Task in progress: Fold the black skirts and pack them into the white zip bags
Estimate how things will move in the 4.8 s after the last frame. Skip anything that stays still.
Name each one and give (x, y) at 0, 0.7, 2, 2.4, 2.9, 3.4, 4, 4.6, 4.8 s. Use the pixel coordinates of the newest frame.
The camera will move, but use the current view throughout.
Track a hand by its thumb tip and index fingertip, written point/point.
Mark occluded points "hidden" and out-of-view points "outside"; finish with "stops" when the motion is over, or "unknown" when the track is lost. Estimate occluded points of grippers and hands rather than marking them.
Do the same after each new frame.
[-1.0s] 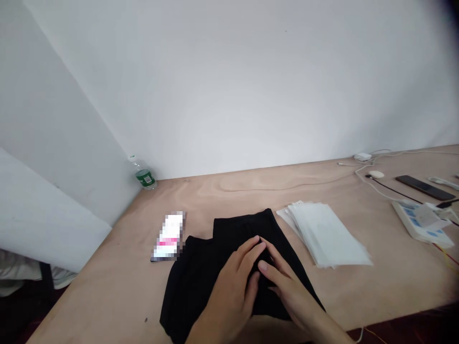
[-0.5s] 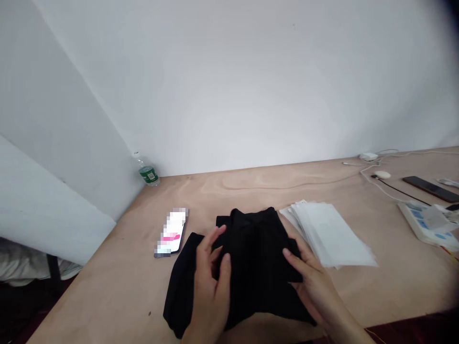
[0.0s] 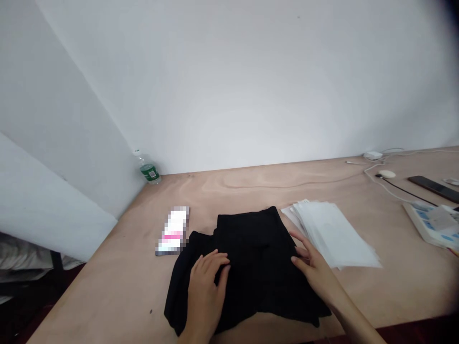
black skirt: (255, 260) (250, 262) (247, 261) (249, 263) (246, 265) (250, 267) (252, 258) (245, 270) (243, 266)
left hand: (225, 267)/(229, 262) (215, 249)/(226, 239) (221, 250)/(218, 247) (197, 308)/(200, 300) (181, 259)/(178, 258) (220, 224)/(218, 219) (228, 212)/(224, 204) (238, 227)/(239, 216) (237, 227)/(235, 216)
right hand: (292, 253)/(290, 231) (298, 255)/(284, 234) (285, 248)/(281, 237) (318, 286)/(319, 286) (312, 279)/(301, 261) (276, 220)/(275, 210) (277, 206)/(276, 203) (242, 229)/(240, 216) (244, 228)/(249, 214)

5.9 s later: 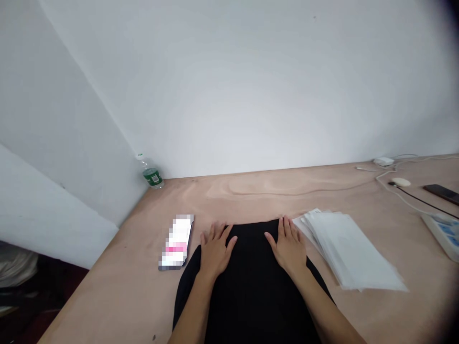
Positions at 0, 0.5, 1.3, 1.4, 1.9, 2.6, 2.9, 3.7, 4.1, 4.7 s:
black skirt: (252, 282) (254, 281) (253, 279) (252, 281) (253, 281) (257, 288) (256, 287) (255, 290) (259, 290) (259, 293)
left hand: (235, 237)/(232, 225) (235, 237)/(232, 226) (233, 239)/(231, 226) (233, 238)/(232, 226) (234, 238)/(232, 226) (202, 256)/(195, 258) (195, 252)/(193, 257) (176, 296)/(172, 312) (203, 291)/(195, 273) (267, 249)/(260, 229)

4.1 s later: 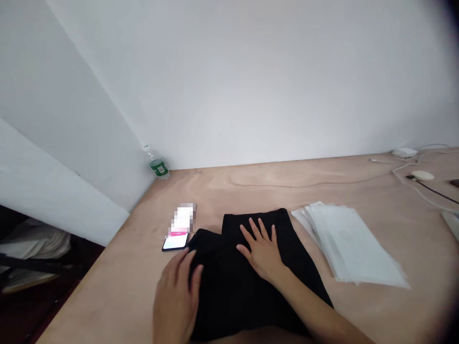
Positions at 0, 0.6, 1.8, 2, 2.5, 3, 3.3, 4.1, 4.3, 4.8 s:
black skirt: (250, 274) (251, 278) (249, 268) (250, 267) (250, 269) (252, 267) stops
left hand: (197, 271)/(191, 256) (261, 238)/(257, 219) (226, 280)/(225, 253) (217, 277)/(214, 250) (247, 242)/(242, 225) (227, 224)/(225, 215) (232, 217)/(229, 210) unknown

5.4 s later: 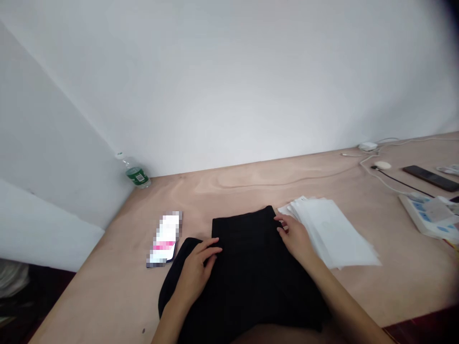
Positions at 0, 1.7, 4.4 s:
black skirt: (246, 269) (240, 255) hidden
right hand: (282, 227)/(275, 218) (251, 272)/(246, 247) unknown

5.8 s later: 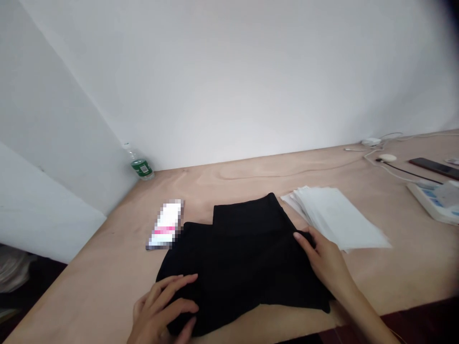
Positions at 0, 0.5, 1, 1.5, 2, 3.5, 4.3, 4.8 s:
black skirt: (247, 268) (246, 264) (243, 264) (243, 265) (240, 265) (248, 261) (262, 257) (259, 256)
left hand: (192, 315)/(193, 311) (193, 296)/(195, 299) (190, 260)/(179, 244) (186, 244)/(180, 237) (164, 259)/(159, 259) (234, 248)/(216, 234) (248, 264)/(254, 242) (248, 269)/(265, 261)
right hand: (297, 234)/(298, 238) (293, 229)/(295, 233) (295, 228)/(295, 225) (293, 228)/(292, 219) (224, 283)/(224, 247) (265, 259)/(254, 240) (280, 246)/(277, 227) (284, 240)/(277, 230)

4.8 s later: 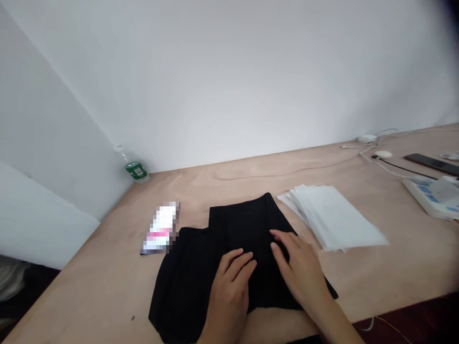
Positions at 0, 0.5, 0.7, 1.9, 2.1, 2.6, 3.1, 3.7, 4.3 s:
black skirt: (255, 258) (254, 258) (253, 258) (251, 251) (253, 251) (247, 258) (250, 252) (243, 256) (237, 261)
white zip bag: (341, 217) (340, 214) (287, 199) (206, 215) (205, 215) (211, 226) (223, 234) (238, 247) (234, 254)
left hand: (244, 272)/(260, 263) (244, 272)/(257, 259) (244, 267)/(252, 251) (194, 237)/(202, 218) (196, 237)/(205, 219) (209, 258)/(222, 226) (232, 274)/(251, 235) (233, 288)/(254, 255) (226, 282)/(238, 250)
right hand: (279, 241)/(273, 231) (311, 223)/(313, 212) (293, 234)/(283, 215) (251, 233)/(259, 221) (261, 236)/(263, 222) (255, 243)/(259, 236) (249, 239)/(246, 224) (253, 226)/(238, 232) (254, 285)/(237, 259)

